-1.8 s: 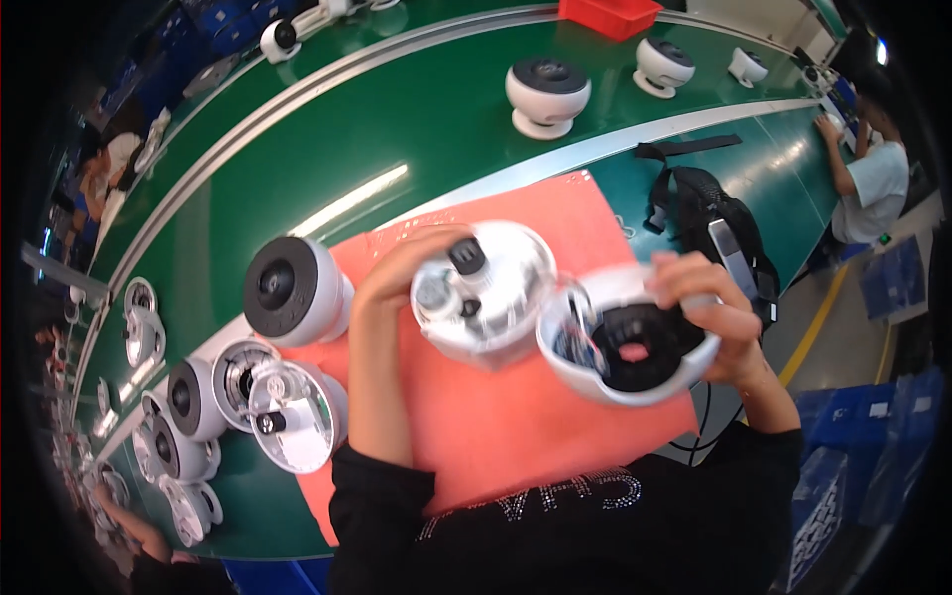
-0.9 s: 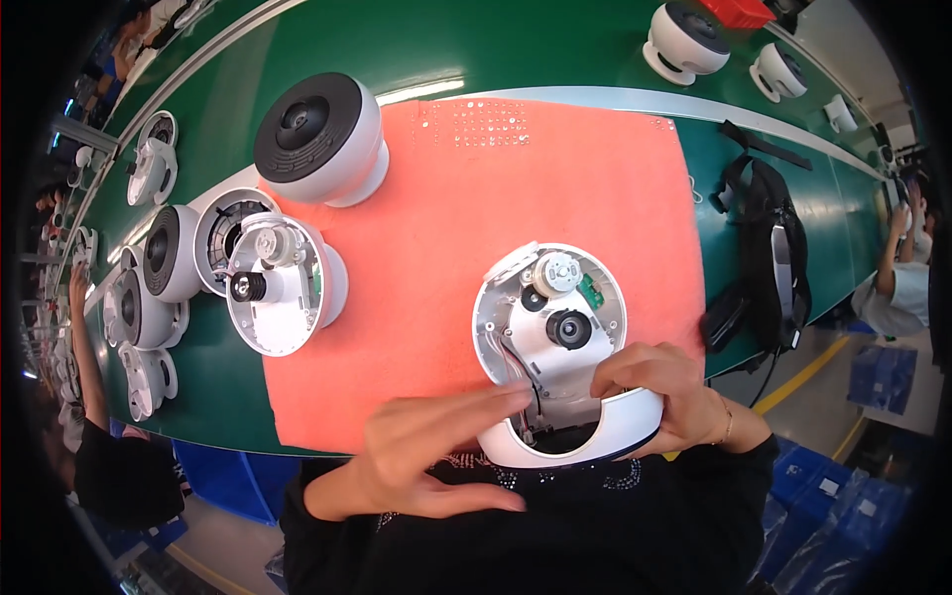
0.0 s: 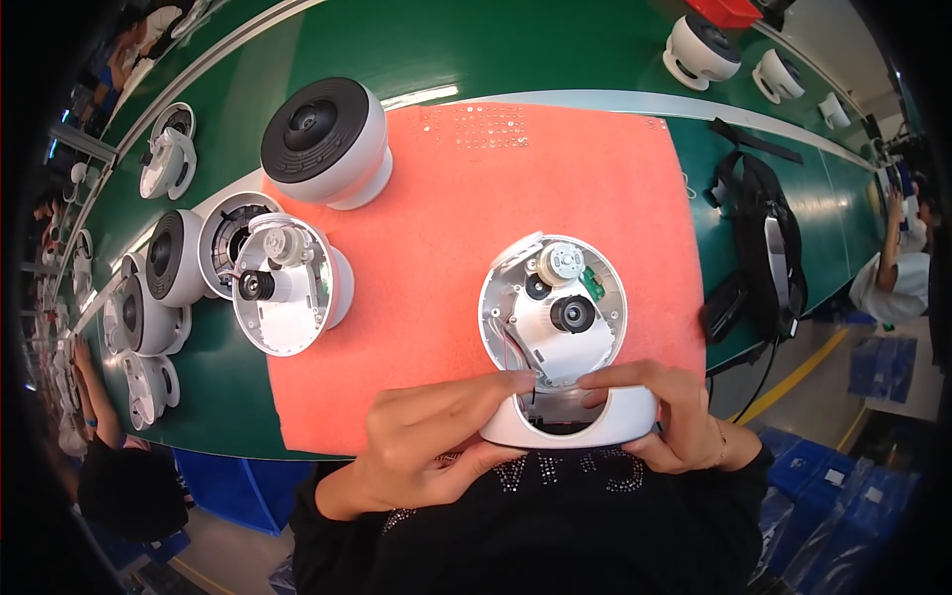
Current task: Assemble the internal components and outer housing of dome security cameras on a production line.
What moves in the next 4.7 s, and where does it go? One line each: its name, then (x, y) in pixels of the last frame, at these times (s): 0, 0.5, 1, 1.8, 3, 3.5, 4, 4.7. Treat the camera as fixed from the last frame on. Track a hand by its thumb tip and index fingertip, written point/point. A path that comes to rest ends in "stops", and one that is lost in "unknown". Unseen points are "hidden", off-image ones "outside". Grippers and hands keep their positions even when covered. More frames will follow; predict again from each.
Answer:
white camera body with stand: (553, 309) (553, 309) (553, 309) (553, 309) (527, 261) (534, 262) (543, 257) (547, 251)
black and white camera front cover: (570, 419) (561, 393) (567, 417) (584, 342) (565, 314) (564, 310) (572, 304) (569, 299)
left hand: (518, 448)/(522, 381) (508, 453)/(495, 399) (502, 456)/(502, 413) (467, 380)/(488, 342) (518, 364)/(459, 339) (524, 366)/(454, 338) (517, 354)/(449, 327) (509, 350)/(450, 322)
right hand: (611, 452)/(605, 382) (622, 423)/(620, 333) (591, 445)/(616, 361) (618, 429)/(620, 272) (609, 284)/(635, 292) (609, 313)/(634, 303) (605, 312)/(640, 309) (568, 390)/(545, 310)

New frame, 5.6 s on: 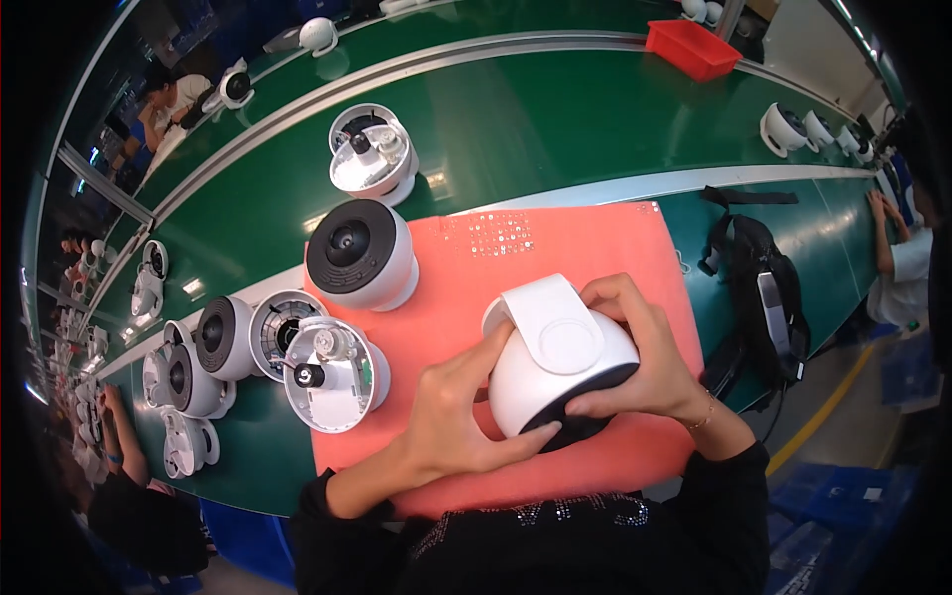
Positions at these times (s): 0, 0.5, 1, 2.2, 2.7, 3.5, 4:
white camera body with stand: (553, 327) (507, 105) (535, 114) (603, 138) (655, 127) stops
black and white camera front cover: (567, 399) (486, 227) (492, 150) (611, 107) (661, 103) stops
white camera body with stand: (372, 161) (372, 161) (372, 161) (479, 130) (514, 152) (558, 289) (606, 380)
black and white camera front cover: (363, 123) (363, 123) (363, 123) (541, 93) (604, 192) (652, 386) (623, 430)
left hand: (545, 426)/(516, 311) (378, 269)/(409, 182) (449, 156)/(484, 123) (422, 124)/(444, 136) (441, 119)/(471, 132) (558, 227)/(563, 246) (595, 365)/(616, 351)
right hand: (566, 409)/(582, 301) (528, 328)/(564, 108) (507, 206)/(584, 99) (622, 130)/(635, 128) (653, 288)/(629, 257) (680, 397)/(695, 394) (654, 461)/(647, 390)

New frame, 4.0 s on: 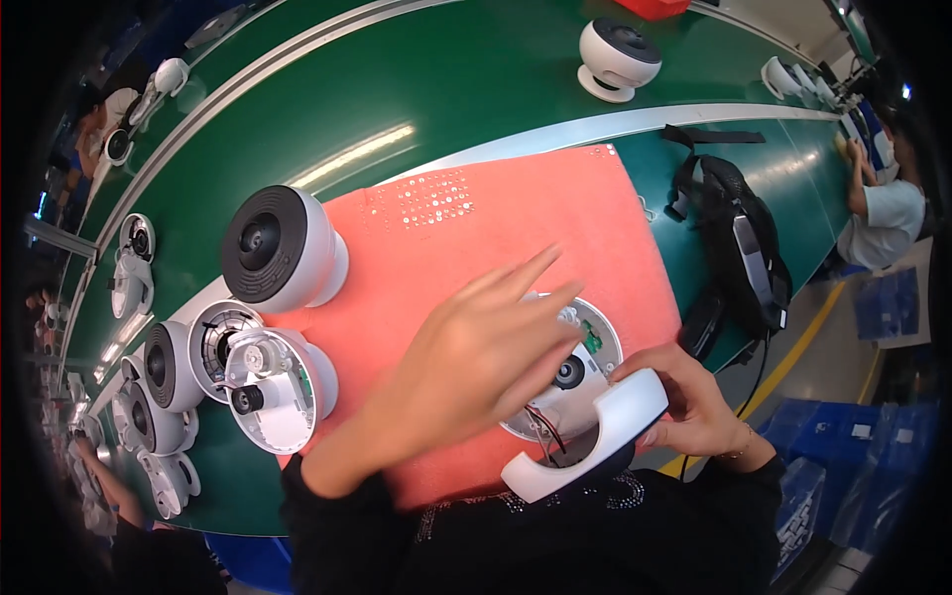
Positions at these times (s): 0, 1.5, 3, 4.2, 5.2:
white camera body with stand: (565, 369) (518, 317) (371, 31) (527, 88) (607, 71)
black and white camera front cover: (589, 440) (564, 373) (306, 200) (531, 54) (608, 43)
white camera body with stand: (131, 290) (131, 290) (131, 290) (131, 290) (198, 149)
black and white camera front cover: (137, 238) (137, 238) (137, 238) (137, 238) (283, 81)
left hand: (550, 352)/(573, 334) (517, 405)/(459, 397) (281, 271)/(261, 180) (323, 416)/(254, 229) (149, 160)/(174, 165)
right hand: (631, 454)/(616, 374) (581, 408)/(587, 350) (414, 322)/(462, 6) (533, 70)/(516, 92) (402, 167)/(364, 102)

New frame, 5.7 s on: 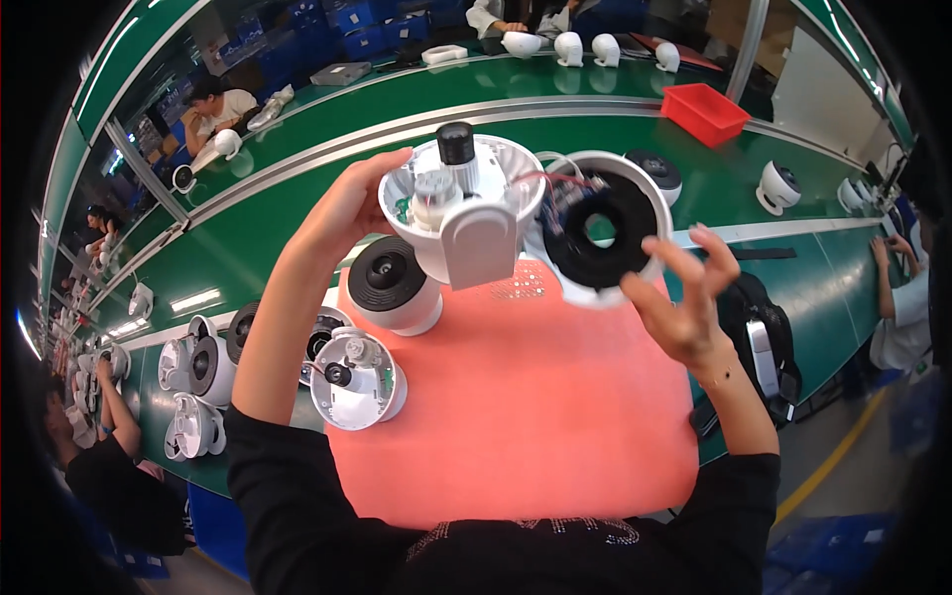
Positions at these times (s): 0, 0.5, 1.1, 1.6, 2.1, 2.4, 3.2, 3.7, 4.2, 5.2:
white camera body with stand: (463, 205) (525, 445) (511, 412) (511, 412) (511, 412) (506, 403) (502, 398) (508, 401) (494, 370) (464, 270)
black and white camera front cover: (601, 226) (549, 506) (535, 493) (516, 462) (531, 448) (522, 447) (518, 438) (529, 444) (512, 427) (400, 268)
left hand: (402, 144)/(429, 171) (576, 453)/(575, 457) (466, 483)/(490, 455) (489, 477)/(493, 465) (470, 472)/(463, 462) (501, 488)/(451, 475) (496, 476)/(449, 459) (514, 465)/(499, 440) (496, 454)/(461, 357) (360, 273)/(379, 252)
right hand: (641, 286)/(632, 286) (598, 508)/(584, 463) (586, 518)/(575, 461) (564, 478)/(556, 434) (571, 454)/(575, 428) (557, 447)/(570, 426) (550, 476)/(526, 428) (547, 431)/(547, 387) (512, 441)/(530, 342) (449, 347)/(484, 217)

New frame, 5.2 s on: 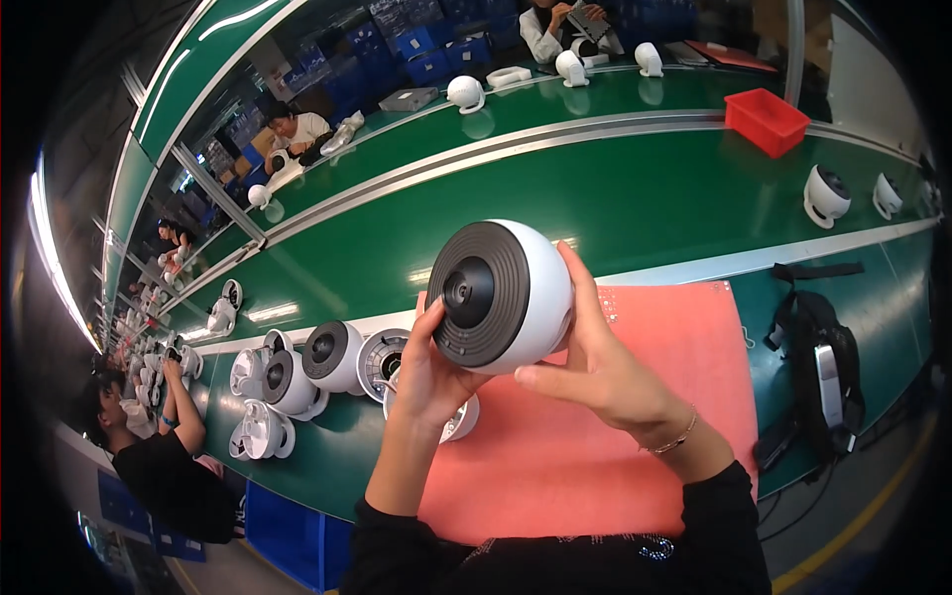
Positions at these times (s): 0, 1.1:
white camera body with stand: (541, 297) (624, 205)
black and white camera front cover: (479, 295) (623, 181)
left hand: (439, 299)/(457, 278) (434, 438)/(421, 423)
right hand: (524, 374)/(561, 246) (619, 224)/(659, 194)

